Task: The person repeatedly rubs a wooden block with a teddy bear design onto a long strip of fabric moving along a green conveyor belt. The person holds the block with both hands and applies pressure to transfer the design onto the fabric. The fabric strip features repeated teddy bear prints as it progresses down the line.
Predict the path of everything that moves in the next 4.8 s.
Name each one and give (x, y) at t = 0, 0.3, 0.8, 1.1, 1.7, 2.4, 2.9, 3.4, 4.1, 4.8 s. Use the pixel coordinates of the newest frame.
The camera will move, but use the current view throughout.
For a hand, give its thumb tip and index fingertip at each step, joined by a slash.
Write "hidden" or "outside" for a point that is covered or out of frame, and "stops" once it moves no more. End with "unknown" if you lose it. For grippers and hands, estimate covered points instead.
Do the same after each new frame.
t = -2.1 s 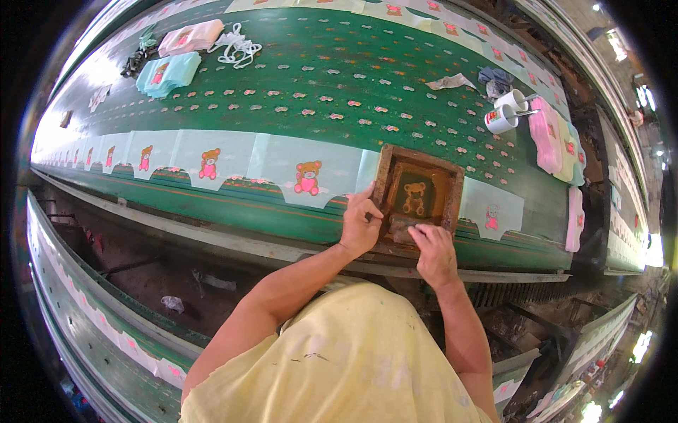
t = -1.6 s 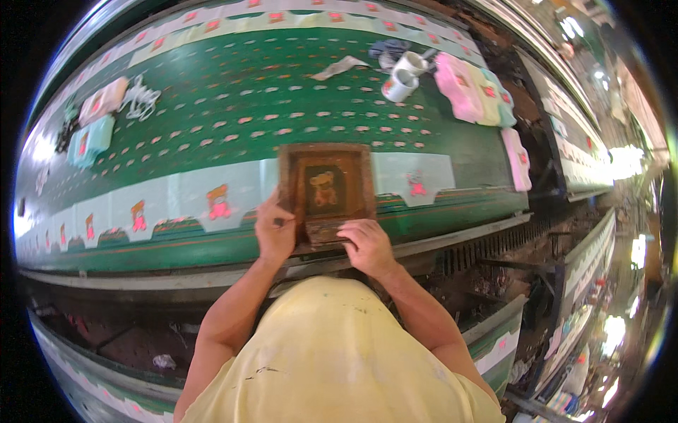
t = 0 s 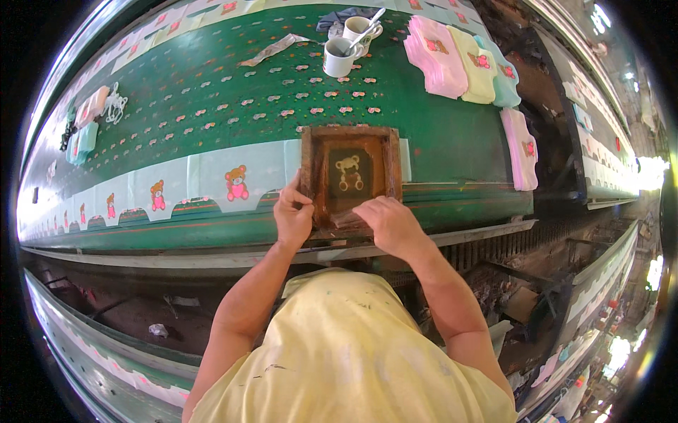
wooden screen-printing frame with teddy bear stencil: (351, 182) (355, 178) (353, 179) (351, 179) (349, 172) (207, 172) (254, 183) (342, 184) (413, 162) (492, 138)
small flat squeegee block: (352, 217) (352, 162) (350, 174) (350, 208) (360, 217) (223, 209) (256, 233) (328, 236) (401, 217) (492, 182)
left hand: (307, 206)/(306, 202) (312, 201)/(310, 200) (310, 203)/(308, 202) (307, 203)/(306, 201) (302, 201)/(298, 195) (173, 220)/(159, 219) (202, 214)/(190, 207) (259, 195)/(257, 190) (329, 171)/(333, 175) (434, 163)/(443, 151)
right hand: (371, 223)/(358, 212) (376, 166)/(360, 157) (367, 183)/(352, 170) (364, 219)/(352, 205) (399, 219)/(407, 200) (386, 227)/(396, 217) (305, 243)/(315, 210) (389, 259)/(401, 216) (462, 230)/(461, 198) (529, 188)/(523, 163)

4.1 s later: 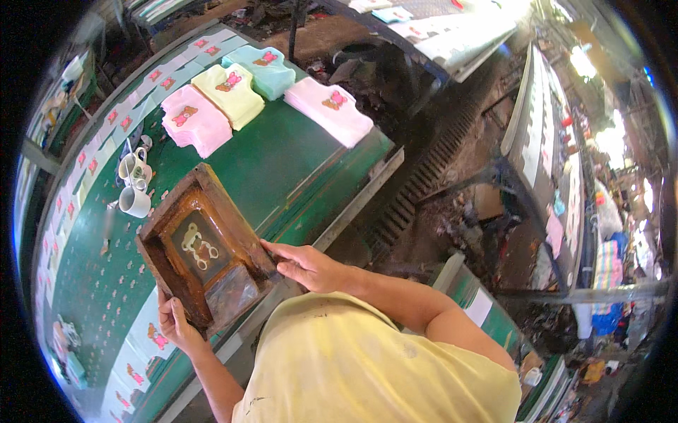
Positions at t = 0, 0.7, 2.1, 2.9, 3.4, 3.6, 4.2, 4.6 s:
wooden screen-printing frame with teddy bear stencil: (204, 250) (261, 150) (308, 173) (455, 242) (494, 243) (498, 253) (499, 274) (471, 314)
small flat squeegee block: (231, 294) (290, 186) (348, 160) (454, 208) (487, 209) (488, 221) (490, 246) (456, 300)
left hand: (174, 299)/(179, 300) (232, 223)/(225, 212) (346, 216)/(347, 214) (479, 231)/(482, 235) (512, 218)/(517, 222) (510, 225)/(517, 234) (505, 241)/(512, 250) (480, 280)/(485, 285)
right hand: (277, 265)/(261, 237) (335, 150)/(314, 133) (338, 121)/(311, 125) (430, 192)/(411, 216) (465, 207)/(462, 233) (472, 222)/(469, 248) (476, 256)/(475, 280) (435, 322)/(436, 334)

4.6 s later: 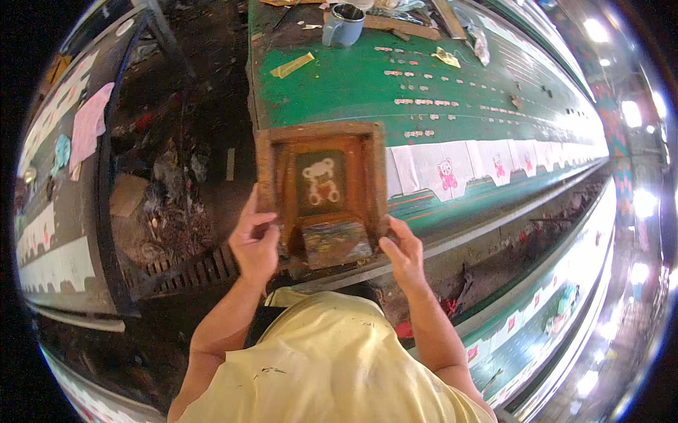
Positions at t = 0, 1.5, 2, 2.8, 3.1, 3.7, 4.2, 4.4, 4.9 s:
wooden screen-printing frame with teddy bear stencil: (322, 192) (348, 198) (357, 199) (357, 199) (358, 201) (379, 193) (442, 181) (439, 182) (430, 180)
small flat squeegee block: (337, 243) (366, 238) (364, 214) (359, 226) (362, 246) (385, 240) (445, 214) (441, 216) (457, 216)
left hand: (271, 223)/(272, 216) (303, 227)/(303, 224) (316, 222)/(309, 199) (313, 220)/(311, 199) (313, 224)/(312, 198) (329, 219)/(333, 212) (400, 198)/(401, 189) (392, 201)/(392, 192) (398, 197)/(398, 194)
right hand: (380, 241)/(383, 219) (383, 253)/(371, 242) (389, 208)/(370, 202) (381, 234)/(358, 223) (375, 266)/(363, 248) (423, 245)/(422, 226) (479, 223)/(477, 206) (479, 223)/(477, 209) (463, 232)/(460, 217)

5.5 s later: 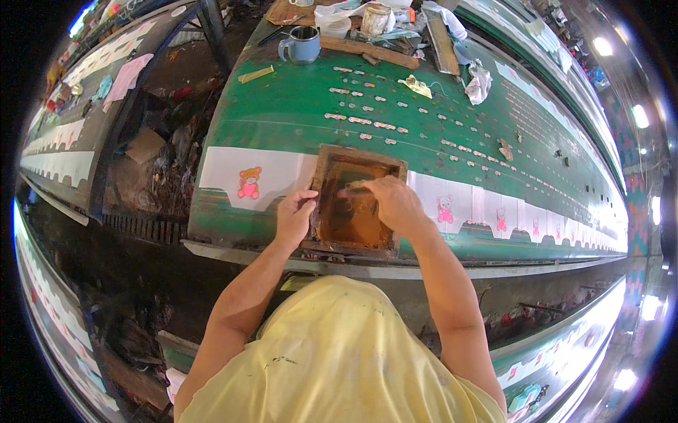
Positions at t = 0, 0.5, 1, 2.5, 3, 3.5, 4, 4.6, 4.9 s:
wooden screen-printing frame with teddy bear stencil: (355, 201) (358, 203) (357, 204) (432, 214) (431, 214) (437, 216) stops
small flat squeegee block: (357, 192) (358, 187) (348, 234) (430, 250) (451, 249) (442, 242) (448, 189) (440, 244) (441, 249)
left hand: (315, 204)/(315, 198) (314, 205)/(316, 203) (315, 206)/(317, 199) (394, 226)/(398, 219) (395, 225)/(396, 216) (403, 225)/(402, 223) stops
right hand: (381, 200)/(367, 185) (376, 198)/(359, 184) (363, 248)/(349, 232) (487, 249)/(489, 241) (454, 267)/(460, 254) (456, 252)/(447, 239) (464, 198)/(454, 185) (455, 252)/(443, 240) (445, 266)/(444, 248)

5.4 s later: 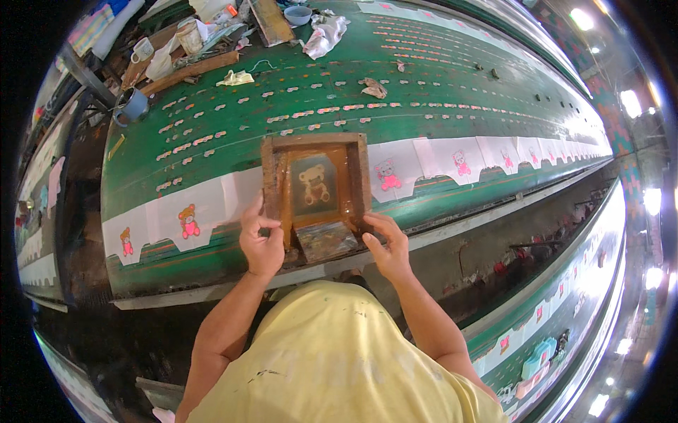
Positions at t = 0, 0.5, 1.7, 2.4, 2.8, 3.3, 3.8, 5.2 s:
wooden screen-printing frame with teddy bear stencil: (317, 196) (384, 185) (387, 184) (378, 188) (379, 184) (385, 187) (397, 180) (447, 172)
small flat squeegee block: (326, 242) (394, 221) (393, 189) (378, 161) (385, 197) (395, 223) (407, 222) (468, 199)
left hand: (275, 224)/(274, 225) (340, 210)/(338, 207) (352, 212)/(350, 199) (342, 215)/(339, 211) (342, 215)/(342, 214) (349, 212)/(348, 196) (354, 210)/(358, 208) (423, 193)/(423, 188)
right hand: (363, 236)/(365, 218) (431, 222)/(431, 206) (418, 186)/(402, 180) (397, 165)/(378, 155) (404, 203)/(386, 192) (408, 240)/(396, 220) (438, 222)/(439, 203) (480, 206)/(472, 196)

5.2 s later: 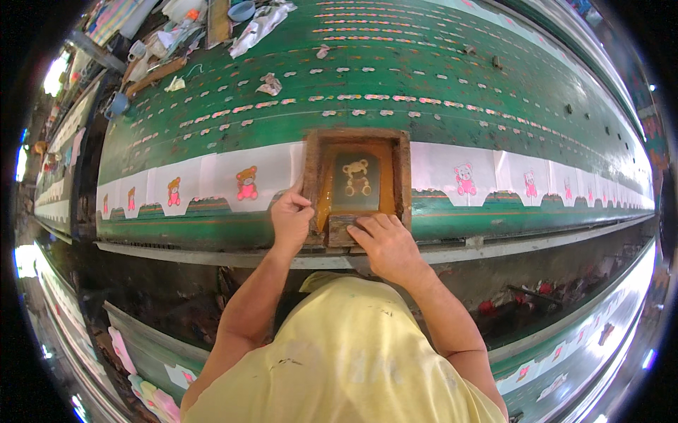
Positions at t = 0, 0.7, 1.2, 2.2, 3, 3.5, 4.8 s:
wooden screen-printing frame with teddy bear stencil: (356, 187) (362, 184) (362, 188) (420, 185) (455, 187) (459, 188) (452, 185)
small flat squeegee block: (349, 231) (359, 166) (353, 224) (420, 229) (470, 225) (466, 219) (466, 196)
left hand: (311, 208)/(307, 202) (321, 201)/(322, 194) (319, 202)/(320, 192) (371, 205)/(376, 195) (416, 203)/(417, 195) (422, 204)/(421, 202) (412, 209)/(412, 206)
right hand: (369, 244)/(356, 228) (385, 180)/(363, 163) (374, 238)/(353, 220) (450, 248)/(458, 228) (487, 242)/(492, 228) (485, 231)/(475, 214) (482, 208)/(470, 195)

